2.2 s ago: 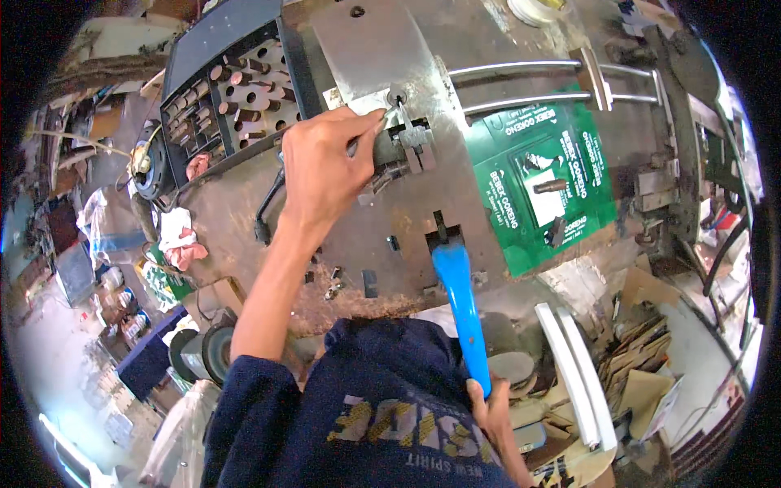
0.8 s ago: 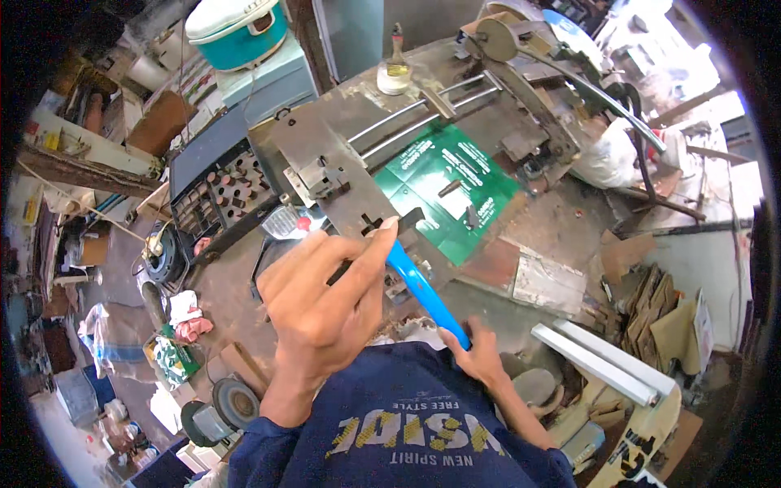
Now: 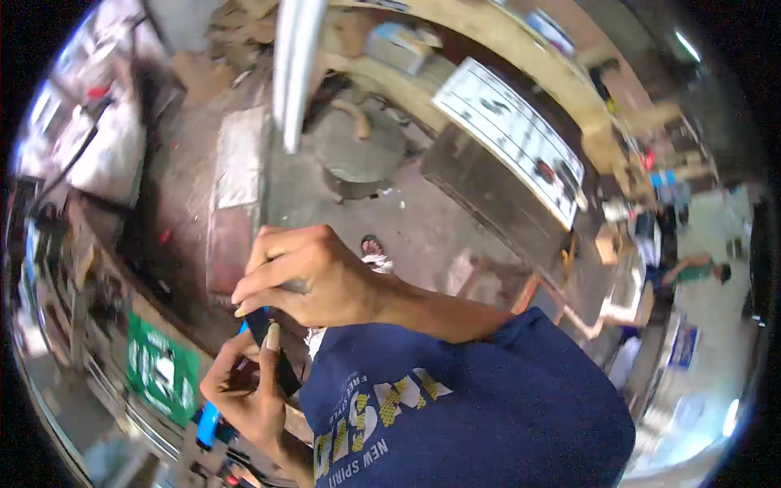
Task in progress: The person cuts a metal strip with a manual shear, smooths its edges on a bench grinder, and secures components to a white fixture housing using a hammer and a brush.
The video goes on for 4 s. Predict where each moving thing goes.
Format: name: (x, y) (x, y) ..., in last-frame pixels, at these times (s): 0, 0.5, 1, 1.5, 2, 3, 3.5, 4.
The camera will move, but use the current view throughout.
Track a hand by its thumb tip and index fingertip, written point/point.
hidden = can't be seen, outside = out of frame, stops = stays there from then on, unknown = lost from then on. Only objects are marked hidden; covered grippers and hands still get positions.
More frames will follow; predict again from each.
dark metal strip: (272, 348) (469, 192) (470, 154) (501, 189) (498, 189) (496, 160) stops
small flat metal plate: hidden hidden hidden (566, 172) (566, 172) (539, 167) (535, 169) (526, 142)
left hand: (272, 336)/(260, 330) (475, 187)/(466, 193) (470, 147)/(468, 151) (501, 185)/(500, 188) (499, 183)/(494, 189) (489, 167)/(495, 154) stops
right hand: (249, 308)/(240, 301) (528, 176)/(533, 164) (548, 167)/(555, 152) (570, 189)/(575, 182) (577, 191)/(581, 188) (544, 187)/(539, 182) (540, 193)/(535, 186) (527, 169)/(522, 161)

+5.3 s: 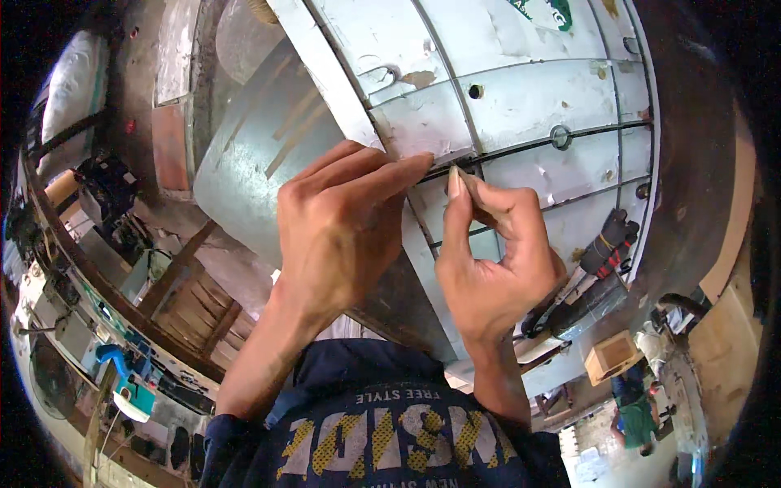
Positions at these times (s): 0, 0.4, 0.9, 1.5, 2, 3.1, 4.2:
dark metal strip: (433, 171) (440, 171) (143, 450) (91, 418) (100, 398) (128, 398) (199, 449)
small flat metal plate: (465, 178) (549, 262) hidden hidden hidden hidden hidden
left hand: (389, 188)/(428, 152) (390, 179)/(424, 146) (135, 481)/(109, 438) (101, 441)/(78, 415) (98, 412)/(91, 392) (182, 404)/(187, 402) (273, 440)/(283, 407)
right hand: (456, 184)/(470, 191) (517, 235)/(535, 225) (207, 476)/(205, 455) (109, 423)/(110, 415) (99, 408)/(98, 400) (130, 400)/(128, 396) (203, 453)/(203, 442)

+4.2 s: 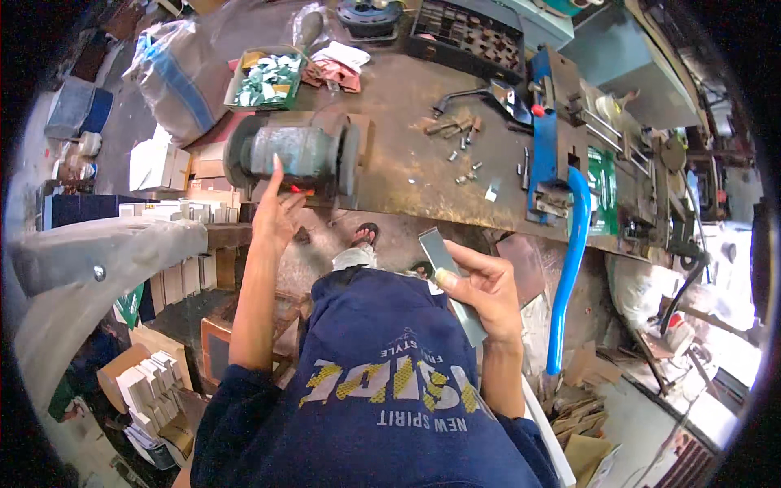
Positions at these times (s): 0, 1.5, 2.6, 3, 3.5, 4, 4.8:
dark metal strip: (450, 284) (369, 213) (368, 207) (368, 203) (365, 207) (362, 203) (466, 224)
left hand: (273, 163)/(295, 187) (279, 167)/(285, 173) (276, 166)/(289, 179) (274, 167)/(290, 184) (274, 171)/(288, 181) (278, 167)/(288, 180) (298, 192)/(316, 235)
right hand: (441, 282)/(438, 244) (371, 218)/(365, 206) (361, 208)/(357, 195) (361, 204)/(358, 188) (364, 212)/(357, 195) (364, 212)/(359, 195) (473, 218)/(452, 197)

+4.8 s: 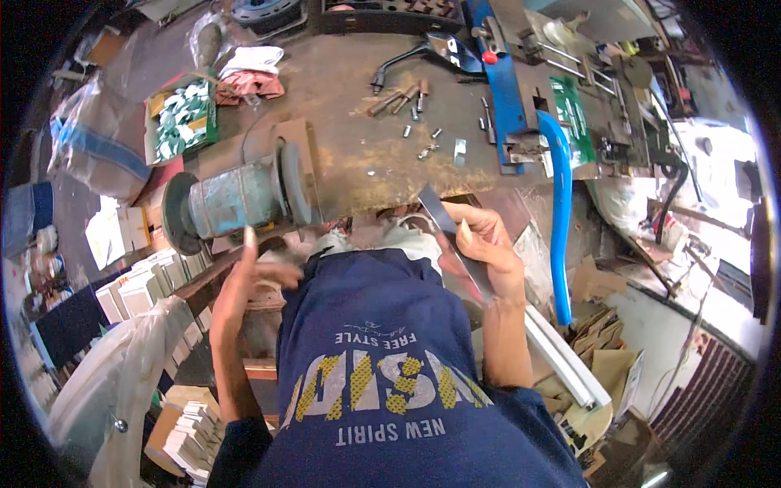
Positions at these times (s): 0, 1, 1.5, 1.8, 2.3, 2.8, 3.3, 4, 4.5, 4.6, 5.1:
dark metal strip: (453, 239) (567, 37) (533, 43) (528, 44) (528, 43) (529, 44) (529, 43) (545, 58) (629, 74) (640, 104) (641, 264)
blue bender lever: (561, 213) (561, 213) (563, 184) (548, 190) (544, 191) (533, 206) (525, 219) (519, 225) (516, 194) (524, 182) (562, 241)
left hand: (259, 240)/(293, 270) (566, 40)/(558, 28) (541, 41)/(539, 39) (538, 41)/(534, 37) (541, 39)/(536, 39) (543, 41)/(539, 39) (543, 40)/(540, 39) (531, 47)/(539, 49) (627, 59)/(623, 38) (639, 84)/(633, 59) (638, 240)/(632, 232)
right hand: (459, 235)/(429, 207) (558, 226)/(543, 231) (582, 234)/(574, 257) (572, 243)/(567, 253) (576, 240)/(562, 242) (569, 250)/(553, 265) (554, 269)/(552, 267) (545, 266)/(540, 265) (541, 235)/(525, 247) (545, 228)/(534, 237) (630, 296)/(651, 297)

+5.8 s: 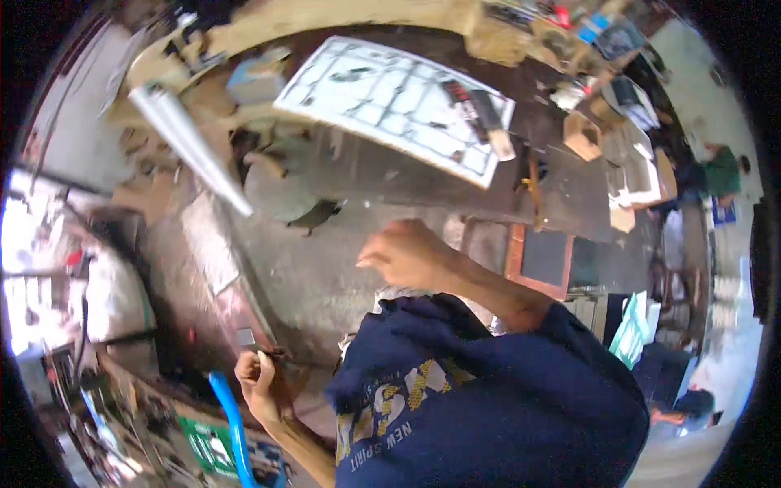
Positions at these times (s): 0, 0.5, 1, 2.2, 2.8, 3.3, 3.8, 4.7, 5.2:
dark metal strip: (259, 346) (388, 174) (362, 146) (459, 97) (411, 116) (358, 167) (392, 129) (444, 79) (459, 82)
small flat metal plate: (437, 124) (437, 124) (437, 124) (437, 124) (437, 124) (437, 124) (424, 136) (443, 93) (468, 39)
black and red caliper: (464, 107) (456, 90) hidden (496, 146) (459, 183) (464, 174) (485, 182) stops
flat brush with wooden handle: (492, 124) (492, 124) (478, 104) (487, 126) stops
left hand: (266, 354)/(266, 353) (388, 174)/(377, 160) (360, 141)/(351, 130) (452, 106)/(459, 86) (414, 116)/(413, 100) (353, 165)/(349, 161) (384, 116)/(383, 122) (440, 90)/(434, 80) (452, 98)/(446, 76)
right hand: (367, 270)/(372, 261) (445, 120)/(449, 100) (479, 115)/(482, 96) (511, 183)/(496, 144) (484, 206)/(468, 189) (472, 167)/(476, 154) (422, 143)/(423, 138) (508, 82)/(505, 69) (474, 82)/(475, 68)

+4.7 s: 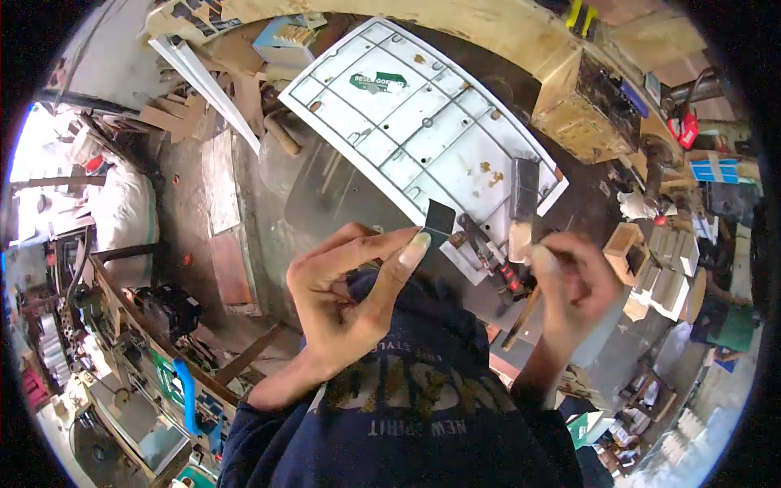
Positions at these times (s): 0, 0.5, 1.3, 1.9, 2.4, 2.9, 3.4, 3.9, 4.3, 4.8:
dark metal strip: (430, 232) (445, 256) (378, 249) (133, 281) (98, 265) hidden hidden hidden (97, 322) (101, 319)
small flat metal plate: (448, 207) (453, 266) (404, 253) (110, 262) hidden hidden hidden hidden hidden hidden
long steel shear lever: hidden hidden hidden hidden hidden (48, 266) (70, 278) (65, 295) (60, 310) (67, 298)
left hand: (412, 251)/(412, 230) (421, 276)/(424, 247) (350, 270)/(347, 244) (138, 283)/(123, 279) (97, 267)/(98, 264) (72, 251)/(64, 246) (96, 317)/(97, 317) (99, 309)/(101, 310) (97, 322)/(97, 322) (101, 321)/(101, 319)
right hand: (539, 257)/(552, 225) (460, 277)/(469, 268) (440, 261)/(429, 248) (153, 255)/(126, 255) (93, 241)/(84, 246) (83, 209)/(76, 215) (83, 236)/(81, 236) (69, 256)/(71, 241) (52, 284)/(48, 272) (54, 274)/(52, 261)

